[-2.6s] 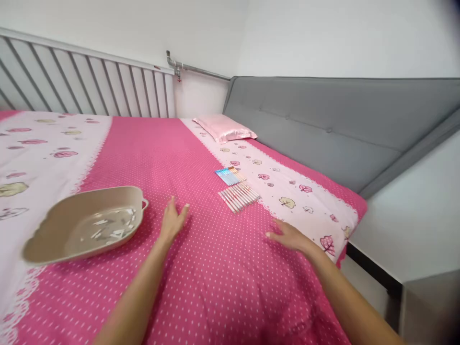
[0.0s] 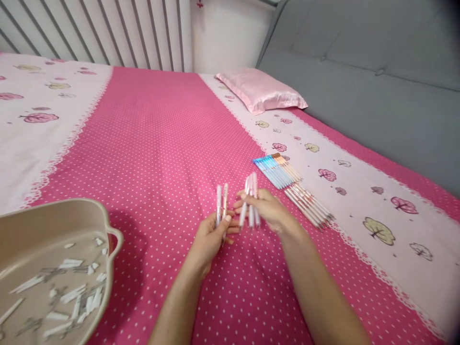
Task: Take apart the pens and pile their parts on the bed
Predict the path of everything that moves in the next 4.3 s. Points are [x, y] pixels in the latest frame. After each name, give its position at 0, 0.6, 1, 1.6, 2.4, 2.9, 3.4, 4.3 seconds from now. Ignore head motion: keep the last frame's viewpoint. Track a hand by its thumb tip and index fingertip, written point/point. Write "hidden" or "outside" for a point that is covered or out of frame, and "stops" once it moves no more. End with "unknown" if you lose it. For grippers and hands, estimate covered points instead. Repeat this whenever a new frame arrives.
white pen with peach print: [225, 201] [233, 197] [239, 199] [242, 197] [242, 200] [244, 192] stops
white pen with grey print: [218, 204] [226, 204] [219, 205] [219, 209] [217, 210] [201, 206] stops
left hand: [234, 215]/[235, 214] [240, 217]/[240, 222] [238, 217]/[232, 214] [232, 210]/[239, 223] [229, 206]/[238, 217] [228, 210]/[222, 208] [222, 205]/[221, 207] [232, 211]/[223, 203]
right hand: [243, 196]/[241, 200] [223, 208]/[226, 213] [230, 198]/[237, 206] [241, 200]/[238, 186] [243, 197]/[241, 181] [244, 192]/[248, 181] stops

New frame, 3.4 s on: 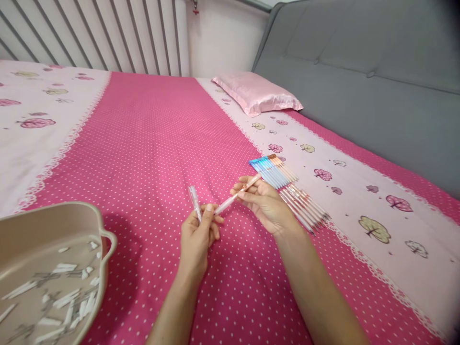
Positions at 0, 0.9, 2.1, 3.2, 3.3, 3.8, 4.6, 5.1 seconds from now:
white pen with peach print: [238, 195] [237, 194] [229, 199] hidden hidden hidden hidden hidden
white pen with grey print: [196, 206] [197, 209] [201, 208] [225, 206] [229, 202] [234, 199] [231, 198] [233, 195]
left hand: [216, 206]/[216, 209] [226, 213]/[217, 204] [212, 208]/[215, 227] [223, 219]/[222, 210] [222, 217]/[218, 209] [214, 208]/[218, 229] [205, 206]/[209, 215] [206, 205]/[212, 222]
right hand: [239, 194]/[242, 180] [239, 194]/[242, 180] [236, 205]/[238, 211] [222, 205]/[225, 205] [228, 198]/[230, 199] [231, 197]/[234, 196] [236, 195]/[240, 187] [238, 193]/[242, 186]

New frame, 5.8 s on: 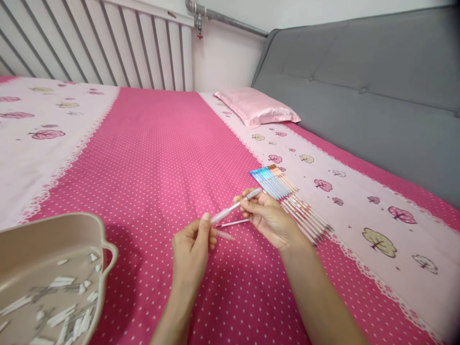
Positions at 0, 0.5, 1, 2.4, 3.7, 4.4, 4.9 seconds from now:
white pen with grey print: [237, 204] [236, 204] [267, 185] [231, 215] hidden hidden hidden
pink pen with red print: hidden hidden hidden hidden [219, 205] [192, 200] [180, 201]
white pen with dark print: hidden hidden hidden hidden [209, 210] [178, 205] [171, 207]
translucent grey pen grip: hidden hidden [210, 217] [230, 249] stops
left hand: [211, 216]/[216, 237] [219, 220]/[216, 219] [202, 215]/[208, 235] [220, 235]/[210, 243] [225, 223]/[229, 236] [212, 216]/[210, 218] [199, 213]/[207, 229]
right hand: [242, 203]/[245, 194] [242, 200]/[246, 194] [260, 191]/[262, 190] [240, 209]/[242, 192] [228, 207]/[227, 201] [231, 204]/[237, 201] [226, 211]/[232, 205]

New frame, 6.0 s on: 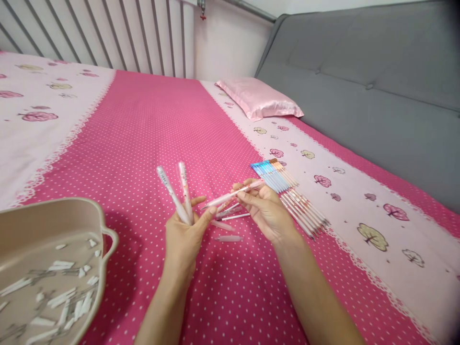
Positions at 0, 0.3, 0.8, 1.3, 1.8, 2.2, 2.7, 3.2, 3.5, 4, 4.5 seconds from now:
pale pink patterned pen: [236, 193] [235, 193] [236, 193] [236, 194] [236, 193] [238, 192] [236, 193] [260, 182] [247, 189] [251, 192] hidden
pink pen with red print: [185, 191] [194, 191] [187, 190] [194, 190] [195, 190] [190, 190] [194, 190] [189, 188] [189, 190] [198, 198] [219, 196]
white pen with dark print: [173, 195] [178, 193] [172, 193] [180, 194] [179, 194] [174, 194] [177, 194] [173, 195] [174, 196] [187, 199] [205, 196]
thin white pen refill: hidden hidden hidden hidden hidden hidden hidden [232, 198] [225, 205] [231, 214] [233, 234]
left hand: [216, 206]/[207, 208] [217, 207]/[212, 210] [217, 207]/[208, 202] [208, 200]/[212, 216] [216, 206]/[212, 211] [214, 204]/[208, 202] [208, 202]/[207, 218] [202, 203]/[202, 220] [201, 203]/[200, 221] [201, 210]/[195, 227] [223, 214]/[223, 217]
right hand: [238, 194]/[247, 185] [238, 194]/[247, 185] [240, 193]/[248, 184] [238, 196]/[245, 185] [239, 193]/[246, 184] [240, 193]/[248, 184] [241, 192]/[248, 184] [255, 186]/[254, 183] [237, 200]/[238, 198] [243, 202]/[244, 200] [221, 205]/[217, 197]

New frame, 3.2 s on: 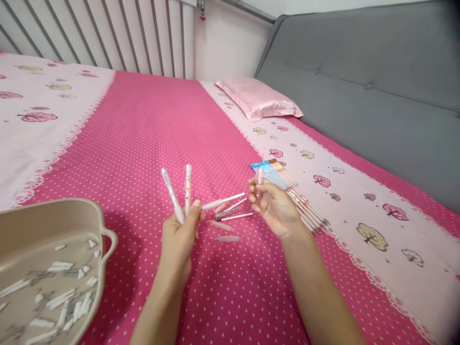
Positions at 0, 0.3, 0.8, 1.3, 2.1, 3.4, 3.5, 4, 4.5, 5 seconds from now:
pale pink patterned pen: [259, 182] [246, 190] [250, 192] hidden hidden hidden hidden hidden hidden hidden
pink pen with red print: [188, 189] [188, 191] [197, 198] [219, 196] [234, 195] stops
white pen with dark print: [172, 196] [173, 196] [187, 200] [204, 196] [205, 196] [203, 196] [201, 195] [198, 196] [202, 198] [203, 198]
thin white pen refill: [231, 198] [225, 205] [231, 215] [232, 235] stops
left hand: [202, 203]/[201, 220] [200, 203]/[199, 222] [200, 211]/[195, 228] [222, 214]/[222, 217] [223, 213]/[215, 206] [214, 207]/[216, 224] [210, 204]/[215, 223] [215, 208]/[211, 203] [211, 205]/[213, 219] [214, 207]/[214, 217]
right hand: [254, 186]/[253, 183] [236, 201]/[237, 198] [242, 202]/[243, 200] [221, 205]/[217, 197] [239, 184]/[240, 189] [236, 196]/[238, 189] [236, 197]/[238, 186] [238, 192]/[244, 185] [235, 196]/[240, 188] [235, 196]/[240, 188]

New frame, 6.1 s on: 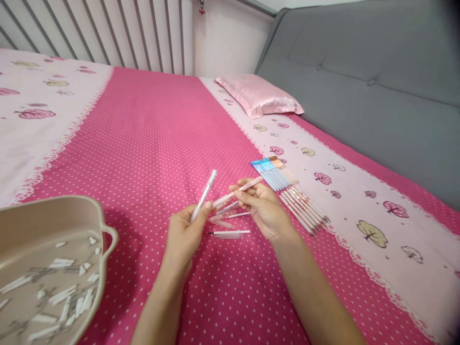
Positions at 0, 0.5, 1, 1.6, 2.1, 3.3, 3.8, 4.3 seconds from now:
pink pen with red print: [238, 191] [237, 191] [237, 191] [260, 180] [252, 181] hidden hidden hidden
white pen with dark print: [204, 195] [199, 194] [202, 193] [193, 190] [200, 194] [200, 198] [231, 194] [238, 193]
left hand: [215, 204]/[215, 214] [217, 207]/[210, 207] [211, 203]/[212, 212] [204, 200]/[207, 213] [209, 203]/[209, 215] [207, 205]/[208, 205] [220, 214]/[214, 203] [216, 211]/[216, 208]
right hand: [236, 193]/[241, 185] [237, 191]/[243, 183] [237, 193]/[239, 184] [246, 184]/[248, 181] [244, 185]/[243, 185] [232, 203]/[226, 196] [228, 191]/[229, 195] [234, 190]/[235, 193]

